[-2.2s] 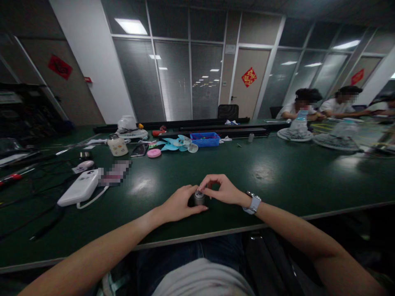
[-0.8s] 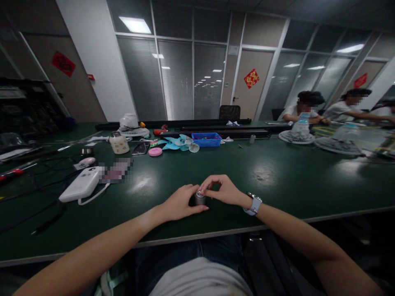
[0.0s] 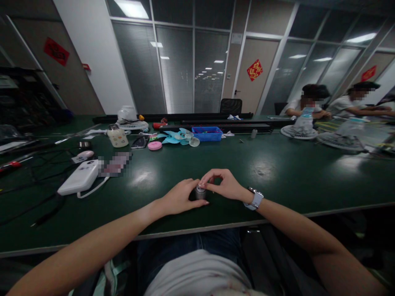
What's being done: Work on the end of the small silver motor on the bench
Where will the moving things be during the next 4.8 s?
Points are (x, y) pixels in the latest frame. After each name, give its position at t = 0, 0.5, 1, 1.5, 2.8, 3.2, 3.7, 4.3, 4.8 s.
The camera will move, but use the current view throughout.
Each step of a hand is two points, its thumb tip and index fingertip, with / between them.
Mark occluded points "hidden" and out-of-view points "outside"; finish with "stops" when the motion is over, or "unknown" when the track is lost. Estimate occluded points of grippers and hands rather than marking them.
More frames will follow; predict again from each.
right hand: (201, 187)/(201, 185) (202, 182)/(203, 181) (205, 179)/(206, 176) (205, 186)/(203, 183) (203, 182)/(202, 179) (203, 182)/(203, 179) (202, 183)/(204, 182) (201, 188)/(205, 186) (203, 184)/(207, 186)

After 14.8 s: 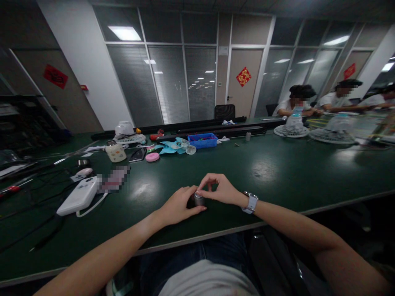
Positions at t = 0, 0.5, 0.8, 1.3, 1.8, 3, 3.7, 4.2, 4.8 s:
right hand: (199, 194)/(200, 190) (198, 193)/(200, 183) (200, 190)/(202, 181) (199, 191)/(201, 186) (199, 190)/(202, 184) (199, 191)/(200, 188) stops

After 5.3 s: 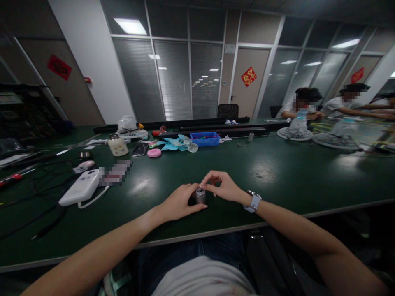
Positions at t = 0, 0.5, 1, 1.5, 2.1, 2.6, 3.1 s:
small silver cylindrical motor: (201, 197) (201, 197) (201, 197) (201, 197) (200, 196) (197, 184) (193, 176)
left hand: (207, 207)/(203, 194) (207, 208)/(203, 194) (207, 207)/(204, 193) (207, 207)/(205, 192) (207, 208)/(203, 193) (201, 191)/(199, 181) (197, 177)/(195, 175)
right hand: (201, 187)/(202, 186) (201, 190)/(203, 187) (201, 188)/(203, 186) (200, 193)/(198, 188) (198, 192)/(202, 188) (196, 178)/(197, 177) (189, 169)/(193, 168)

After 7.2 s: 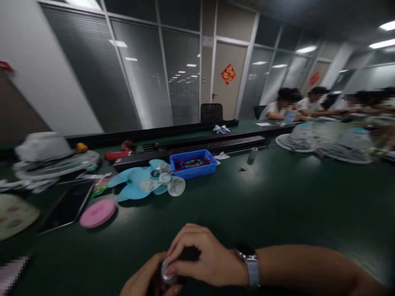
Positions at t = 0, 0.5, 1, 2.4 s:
right hand: (166, 280)/(169, 268) (174, 279)/(170, 250) (172, 294)/(165, 265) (165, 282)/(166, 271)

